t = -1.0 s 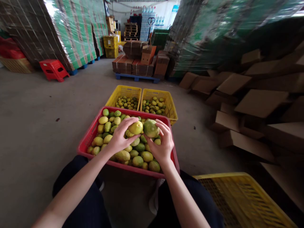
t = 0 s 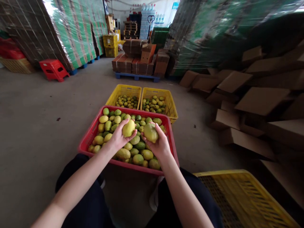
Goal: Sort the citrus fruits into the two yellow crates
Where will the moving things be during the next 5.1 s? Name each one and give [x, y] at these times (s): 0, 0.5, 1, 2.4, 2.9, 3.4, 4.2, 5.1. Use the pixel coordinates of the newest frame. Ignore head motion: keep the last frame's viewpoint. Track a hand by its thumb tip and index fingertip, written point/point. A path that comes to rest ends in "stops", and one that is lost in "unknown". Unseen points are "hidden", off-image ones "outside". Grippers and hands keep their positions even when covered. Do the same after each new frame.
round yellow-green citrus: [151, 132] [149, 133] [150, 136] [146, 149] [160, 102] hidden hidden hidden
large bumpy green citrus: [118, 113] [118, 113] [118, 113] [118, 113] [118, 113] [118, 113] [142, 115] [180, 128]
left hand: [128, 120]/[133, 120] [126, 120]/[130, 121] [129, 122]/[136, 122] [122, 136]/[119, 137] [125, 139]/[123, 142] [118, 114]/[117, 111] [140, 111]/[141, 108] [141, 132]/[140, 128]
right hand: [154, 124]/[152, 124] [154, 124]/[152, 126] [151, 126]/[145, 127] [146, 139]/[143, 142] [167, 107]/[163, 106] [154, 125]/[153, 121] [156, 118]/[148, 120] [185, 120]/[174, 122]

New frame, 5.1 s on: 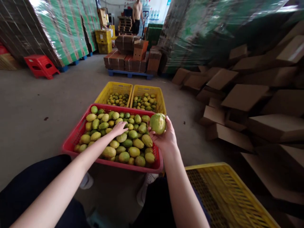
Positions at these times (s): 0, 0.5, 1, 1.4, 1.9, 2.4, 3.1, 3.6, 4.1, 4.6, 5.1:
large bumpy green citrus: [158, 124] [157, 122] [134, 120] [128, 122] [127, 122] [124, 128] [128, 121] [127, 121] [121, 127] [126, 126] [129, 131]
small yellow lemon: hidden hidden [112, 115] [110, 118] [115, 121] [113, 124] [114, 121] [115, 121] [112, 123] stops
left hand: [128, 129]/[127, 125] [133, 121]/[131, 123] [111, 113]/[116, 116] [113, 126]/[112, 112] [118, 129]/[116, 114] [109, 113]/[118, 122] [118, 130]/[110, 115] [117, 130]/[112, 116] [116, 119]/[116, 118] [106, 115]/[113, 118] [108, 116]/[113, 117]
right hand: [164, 116]/[154, 117] [162, 115]/[153, 117] [136, 117]/[135, 116] [122, 127]/[136, 114] [122, 128]/[135, 114] [132, 118]/[129, 120] [122, 127]/[138, 115] [122, 128]/[135, 116] [126, 120]/[125, 120] [135, 118]/[129, 119] [136, 120]/[131, 122]

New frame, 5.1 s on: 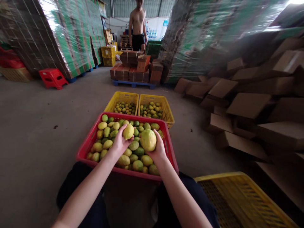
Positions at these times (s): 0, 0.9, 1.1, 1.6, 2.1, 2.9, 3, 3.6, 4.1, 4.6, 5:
large bumpy green citrus: [148, 140] [148, 137] [151, 137] [149, 136] [153, 132] [153, 134] [151, 133] [143, 138] [146, 135] [145, 136] [144, 137]
small yellow lemon: [128, 132] [125, 136] [126, 133] [129, 132] [130, 127] [137, 131] [136, 130] [129, 135] [129, 133] [125, 132] [125, 134]
left hand: [127, 125]/[130, 126] [122, 128]/[127, 128] [125, 127]/[130, 130] [125, 128]/[132, 132] [130, 125]/[129, 120] [138, 137]/[131, 126] [137, 138]/[132, 125] [136, 134]/[128, 129] [126, 125]/[130, 127] [120, 125]/[126, 125] [120, 126]/[125, 126]
right hand: [153, 129]/[147, 131] [153, 128]/[149, 129] [155, 130]/[149, 130] [153, 130]/[147, 130] [151, 132]/[158, 125] [146, 142]/[161, 128] [145, 142]/[158, 127] [141, 136]/[144, 130] [151, 128]/[147, 127] unknown

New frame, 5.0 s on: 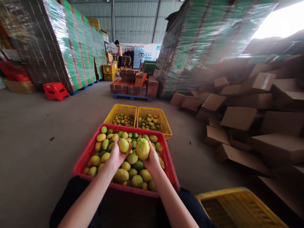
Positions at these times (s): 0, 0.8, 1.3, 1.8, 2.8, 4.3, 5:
large bumpy green citrus: [143, 149] [146, 148] [144, 150] [145, 150] [145, 145] [150, 143] [147, 151]
small yellow lemon: [123, 145] [129, 145] [125, 144] [121, 146] [127, 141] [129, 139] [125, 144]
left hand: [120, 138]/[124, 138] [126, 137]/[130, 138] [121, 139]/[126, 136] [117, 135]/[120, 137] [123, 136]/[132, 139] [130, 135]/[130, 137] [126, 136]/[126, 138]
right hand: [146, 139]/[143, 141] [150, 142]/[148, 141] [147, 140]/[145, 141] [145, 142]/[145, 141] [148, 142]/[145, 140] [150, 141]/[152, 139] [149, 140]/[144, 144]

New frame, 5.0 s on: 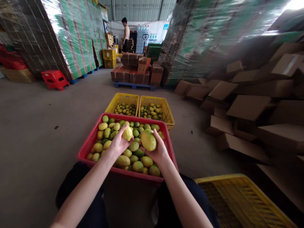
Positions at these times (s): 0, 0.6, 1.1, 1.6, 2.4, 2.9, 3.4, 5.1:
large bumpy green citrus: [149, 140] [146, 141] [145, 139] [145, 141] [145, 148] [146, 144] [150, 135] hidden
small yellow lemon: [127, 133] [125, 134] [124, 135] [127, 134] [126, 142] [126, 139] [128, 133] hidden
left hand: [127, 125]/[128, 127] [126, 125]/[129, 128] [122, 126]/[127, 127] [124, 127]/[129, 127] [127, 127]/[132, 139] [124, 123]/[130, 132] [125, 128]/[131, 123] unknown
right hand: [152, 129]/[146, 133] [150, 130]/[145, 132] [149, 130]/[144, 132] [149, 130]/[145, 132] [151, 137]/[141, 139] [152, 131]/[143, 131] [155, 130]/[149, 128] unknown

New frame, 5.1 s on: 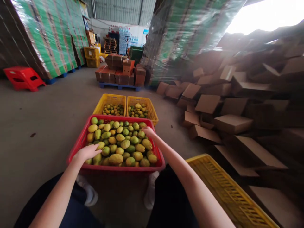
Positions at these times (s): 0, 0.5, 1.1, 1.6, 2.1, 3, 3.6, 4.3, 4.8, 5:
large pale green citrus: hidden hidden [155, 130] [153, 132] [148, 126] [143, 125] [137, 133] [139, 125] [137, 127] [134, 130]
rough pale yellow citrus: hidden hidden hidden [125, 144] [131, 126] [128, 126] [124, 133] [124, 126] [119, 132] [122, 135]

